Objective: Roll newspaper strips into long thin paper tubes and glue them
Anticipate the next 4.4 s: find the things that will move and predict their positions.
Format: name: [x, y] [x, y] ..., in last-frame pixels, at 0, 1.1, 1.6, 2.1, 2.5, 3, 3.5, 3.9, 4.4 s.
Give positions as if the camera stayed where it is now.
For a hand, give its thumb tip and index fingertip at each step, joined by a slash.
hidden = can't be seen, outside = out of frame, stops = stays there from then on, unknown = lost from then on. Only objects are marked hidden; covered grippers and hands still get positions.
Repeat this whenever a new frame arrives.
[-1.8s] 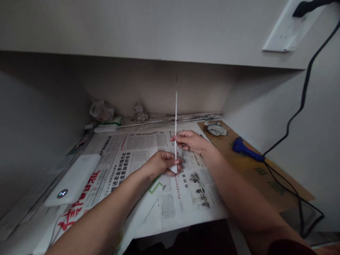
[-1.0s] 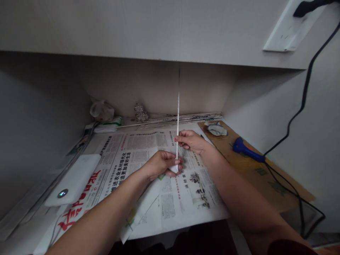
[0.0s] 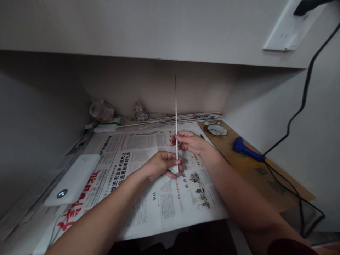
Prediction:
rolled newspaper tube: [176, 125] [178, 121] [179, 119] [182, 119] [183, 120] [185, 120] [189, 120] stops
right hand: [176, 137]/[172, 139] [175, 137]/[176, 140] [176, 138]/[176, 140] [177, 140]/[177, 143] [178, 139]/[179, 141] [178, 139]/[175, 141] [180, 142]/[180, 144] stops

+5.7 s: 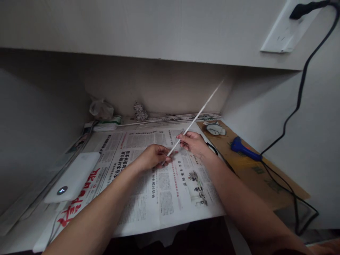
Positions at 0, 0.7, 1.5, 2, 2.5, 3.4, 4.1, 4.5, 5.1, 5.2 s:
rolled newspaper tube: [196, 118] [222, 132] [178, 149] [177, 176] [182, 178] [179, 194] [181, 192] [179, 193] [176, 197] [178, 193]
left hand: [173, 159]/[173, 157] [147, 136]/[145, 134] [112, 130]/[115, 130] [118, 128]/[121, 131] [118, 129]/[121, 132] [122, 126]/[122, 131] [123, 126]/[122, 132] [118, 125]/[122, 130] stops
right hand: [179, 136]/[179, 138] [167, 135]/[166, 134] [127, 176]/[123, 169] [164, 167]/[164, 174] [163, 174]/[168, 176] [164, 175]/[166, 189] [163, 177]/[164, 188] [167, 172]/[162, 188] [169, 178]/[167, 199] [165, 175]/[161, 189]

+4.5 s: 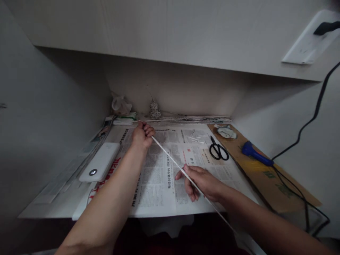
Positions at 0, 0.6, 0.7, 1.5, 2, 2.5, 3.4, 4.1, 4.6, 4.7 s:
rolled newspaper tube: [195, 186] [194, 188] [195, 185] [196, 181] [196, 181] [191, 182] [193, 183] [195, 182] [196, 178] [197, 178]
left hand: [140, 120]/[144, 125] [141, 120]/[142, 124] [140, 120]/[142, 124] [146, 122]/[148, 125] [149, 123]/[152, 126] [152, 123]/[155, 126] [154, 123]/[158, 128] [158, 124]/[161, 129] [165, 127]/[168, 129] [167, 127]/[170, 129]
right hand: [185, 166]/[179, 180] [188, 171]/[185, 189] [184, 168]/[179, 180] [173, 162]/[177, 168] [174, 157]/[175, 164] [175, 154]/[175, 164] [171, 154]/[174, 163] [174, 151]/[174, 160] [178, 148]/[178, 157] [180, 148]/[180, 157]

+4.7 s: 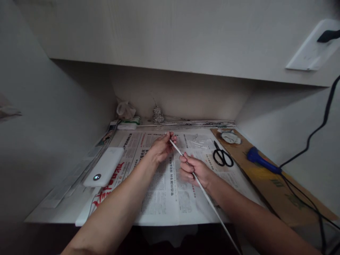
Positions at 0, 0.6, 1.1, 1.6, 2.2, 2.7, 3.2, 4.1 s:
left hand: [169, 132]/[173, 134] [172, 132]/[173, 134] [174, 137]/[177, 133] [178, 142]/[180, 136] [175, 140]/[179, 138] stops

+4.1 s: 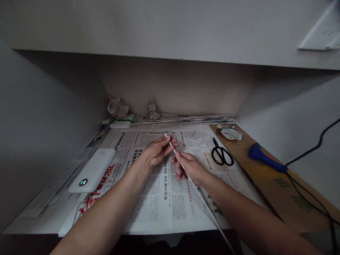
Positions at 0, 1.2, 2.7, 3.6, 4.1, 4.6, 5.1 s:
rolled newspaper tube: [196, 188] [197, 186] [202, 195] [204, 199] [201, 195] [198, 188] [198, 189]
blue hot glue gun: [263, 157] [263, 157] [263, 157] [264, 158] [212, 146] [194, 151] [192, 152]
left hand: [170, 139]/[172, 137] [169, 138]/[173, 137] [182, 151]/[182, 146] [181, 149]/[181, 146] [180, 147]/[179, 143] [176, 143]/[175, 140] [177, 144]/[176, 140]
right hand: [176, 152]/[173, 162] [178, 151]/[178, 161] [182, 145]/[183, 149] [270, 166]/[270, 156] [214, 153]/[212, 146] [195, 157]/[195, 154] [194, 158]/[195, 156]

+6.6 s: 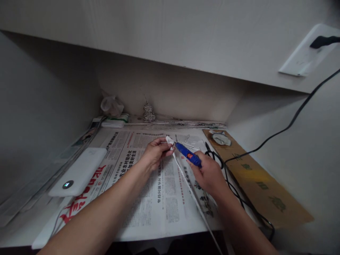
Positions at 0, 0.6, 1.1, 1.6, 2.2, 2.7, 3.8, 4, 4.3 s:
rolled newspaper tube: [191, 191] [194, 192] [194, 191] [196, 184] [194, 187] [195, 186] [194, 186] [198, 187] [199, 187]
blue hot glue gun: [191, 155] [257, 167] [247, 160] [250, 160] stops
right hand: [194, 162]/[193, 160] [262, 173]/[260, 166] [246, 162]/[247, 157] [173, 151]/[173, 158] [176, 152]/[174, 160] [178, 151]/[175, 161] [178, 154]/[179, 165] [178, 155]/[182, 166] [178, 154]/[184, 166]

